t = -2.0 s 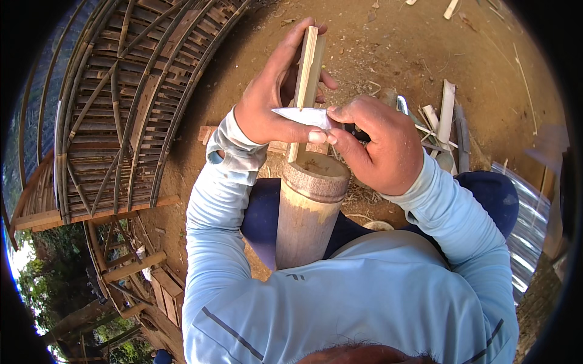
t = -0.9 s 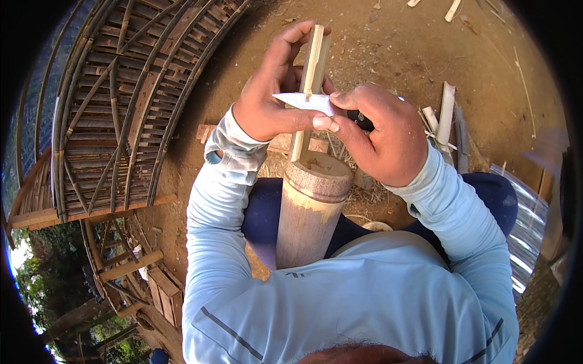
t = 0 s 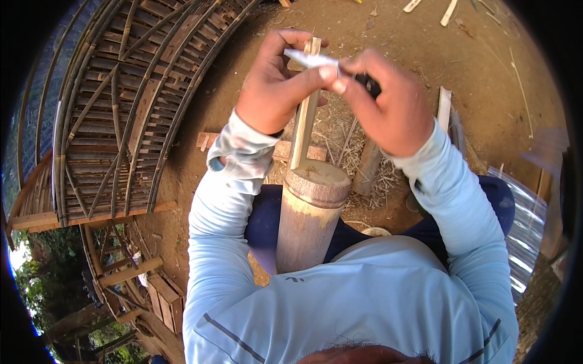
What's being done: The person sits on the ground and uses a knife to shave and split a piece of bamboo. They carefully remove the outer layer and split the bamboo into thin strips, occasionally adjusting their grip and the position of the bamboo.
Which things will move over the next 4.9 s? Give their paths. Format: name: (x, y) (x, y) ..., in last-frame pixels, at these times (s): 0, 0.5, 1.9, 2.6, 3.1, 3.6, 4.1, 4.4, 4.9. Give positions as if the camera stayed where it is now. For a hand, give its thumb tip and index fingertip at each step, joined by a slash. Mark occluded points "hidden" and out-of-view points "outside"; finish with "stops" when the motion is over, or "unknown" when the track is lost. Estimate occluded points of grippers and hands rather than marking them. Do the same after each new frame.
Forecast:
small knife with a black handle: (332, 66) (323, 100) (321, 80) (311, 89) (319, 85) (320, 72) (321, 84) (319, 92) (319, 83)
left hand: (332, 72)/(314, 40) (323, 117)/(306, 37) (318, 86)/(308, 41) (316, 101)/(299, 42) (310, 89)/(302, 41) (314, 81)/(302, 44) (319, 92)/(303, 44) (320, 98)/(305, 45) (319, 88)/(306, 44)
right hand: (341, 84)/(350, 71) (334, 115)/(342, 103) (332, 93)/(337, 81) (325, 98)/(331, 86) (329, 99)/(337, 89) (330, 86)/(338, 76) (329, 99)/(337, 89) (331, 105)/(336, 94) (329, 96)/(335, 86)

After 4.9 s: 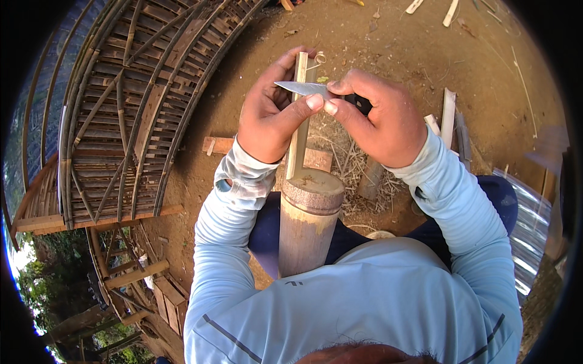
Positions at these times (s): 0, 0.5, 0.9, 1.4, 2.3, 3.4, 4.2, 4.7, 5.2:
thick bamboo pole with a carved tongue: (310, 207) (310, 209) (310, 210) (312, 216) (309, 222) (301, 215) (303, 208) stops
small knife with a black handle: (323, 92) (323, 67) (366, 61) (334, 123) (322, 169) (304, 161) (304, 144) (306, 166) (303, 163)
left hand: (324, 97)/(309, 52) (315, 74)/(309, 53) (280, 83)/(293, 60) (308, 163)/(302, 116) (312, 214)/(313, 144) (293, 176)/(268, 74) (301, 156)/(279, 51) (295, 191)/(276, 54) (291, 188)/(276, 53)
right hand: (334, 105)/(339, 94) (333, 80)/(340, 70) (367, 68)/(364, 74) (341, 134)/(343, 126) (329, 178)/(325, 160) (308, 172)/(313, 153) (309, 160)/(315, 139) (309, 178)/(315, 159) (306, 174)/(311, 155)

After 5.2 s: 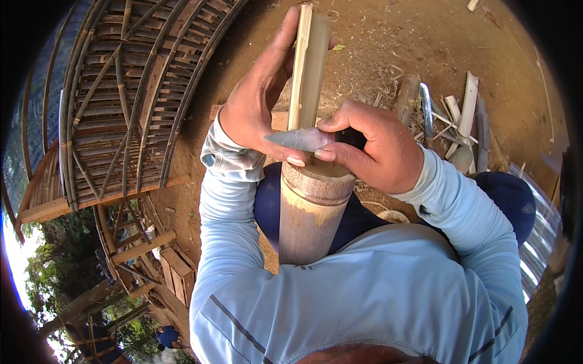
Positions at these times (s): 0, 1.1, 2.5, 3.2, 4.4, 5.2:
thick bamboo pole with a carved tongue: (314, 195) (315, 192) (315, 196) (314, 195) (313, 200) (288, 185)
small knife with a black handle: (319, 139) (327, 81) (340, 7) (387, 54) (321, 0) (272, 12)
left hand: (305, 169)/(289, 12) (318, 98)/(302, 9) (278, 2)/(304, 9) (313, 20)/(320, 8) (294, 263)/(259, 222) (310, 232)/(245, 183)
right hand: (323, 153)/(329, 130) (329, 101)/(339, 80) (351, 11)/(348, 10) (383, 51)/(381, 53) (285, 32)/(292, 19) (257, 38)/(297, 16)

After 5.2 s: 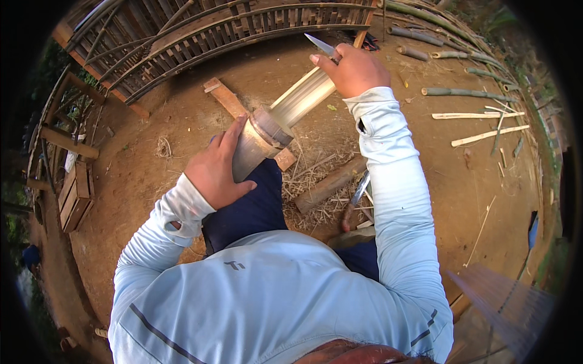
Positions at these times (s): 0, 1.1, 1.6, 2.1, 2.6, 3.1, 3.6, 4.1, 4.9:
thick bamboo pole with a carved tongue: (261, 141) (271, 163) (268, 164) (266, 167) (271, 152) (276, 142) (277, 146) stops
small knife with a black handle: (333, 54) (362, 104) (320, 120) (312, 141) (297, 137) (302, 125) (317, 110) (303, 127) (321, 103)
left hand: (249, 184)/(240, 118) (259, 201)/(263, 140) (270, 188)/(263, 129) (298, 135)/(310, 98) (268, 143)/(333, 67) (275, 134)/(339, 63) (292, 111)/(341, 62) (280, 134)/(341, 66) (308, 107)/(343, 65)
right hand: (316, 58)/(341, 66) (370, 97)/(360, 94) (321, 127)/(326, 120) (295, 142)/(306, 134) (287, 140)/(302, 136) (291, 129)/(308, 126) (308, 113)/(322, 115) (292, 130)/(309, 128) (313, 106)/(327, 109)

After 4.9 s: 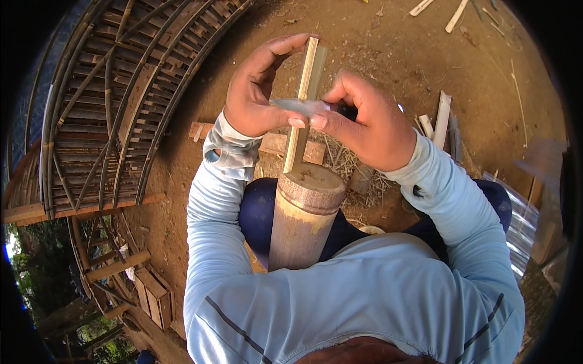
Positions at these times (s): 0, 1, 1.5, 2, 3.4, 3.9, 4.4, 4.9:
small knife with a black handle: (318, 107) (323, 43) (326, 129) (316, 163) (326, 72) (334, 49) (355, 52) (381, 10)
left hand: (306, 126)/(304, 37) (292, 37)/(300, 40) (313, 170)/(284, 49) (292, 196)/(272, 53) (304, 75)/(304, 40) (266, 45)/(300, 39) (246, 93)/(283, 35) (293, 142)/(294, 95)
right hand: (313, 122)/(329, 107) (323, 53)/(336, 57) (322, 142)/(338, 126) (315, 177)/(329, 153) (322, 84)/(340, 78) (336, 59)/(351, 61) (324, 72)/(330, 43) (345, 15)/(348, 16)

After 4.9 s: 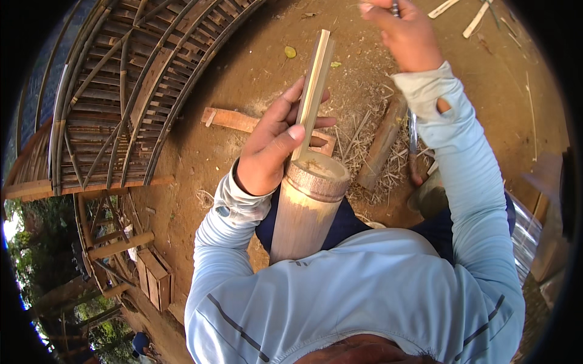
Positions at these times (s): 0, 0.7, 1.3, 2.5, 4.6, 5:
thick bamboo pole with a carved tongue: (310, 193) (309, 191) (306, 206) (278, 214) (410, 42) hidden
small knife with a black handle: (395, 8) (416, 74) (355, 51) (288, 29) hidden hidden
left hand: (302, 126)/(307, 84) (323, 61)/(333, 63) (282, 170)/(269, 144) (247, 317)/(257, 304) unknown
right hand: (361, 11)/(363, 12) (401, 84)/(400, 74) (328, 61)/(330, 28) (278, 52)/(311, 39) (406, 220)/(427, 48) (482, 177)/(501, 33)

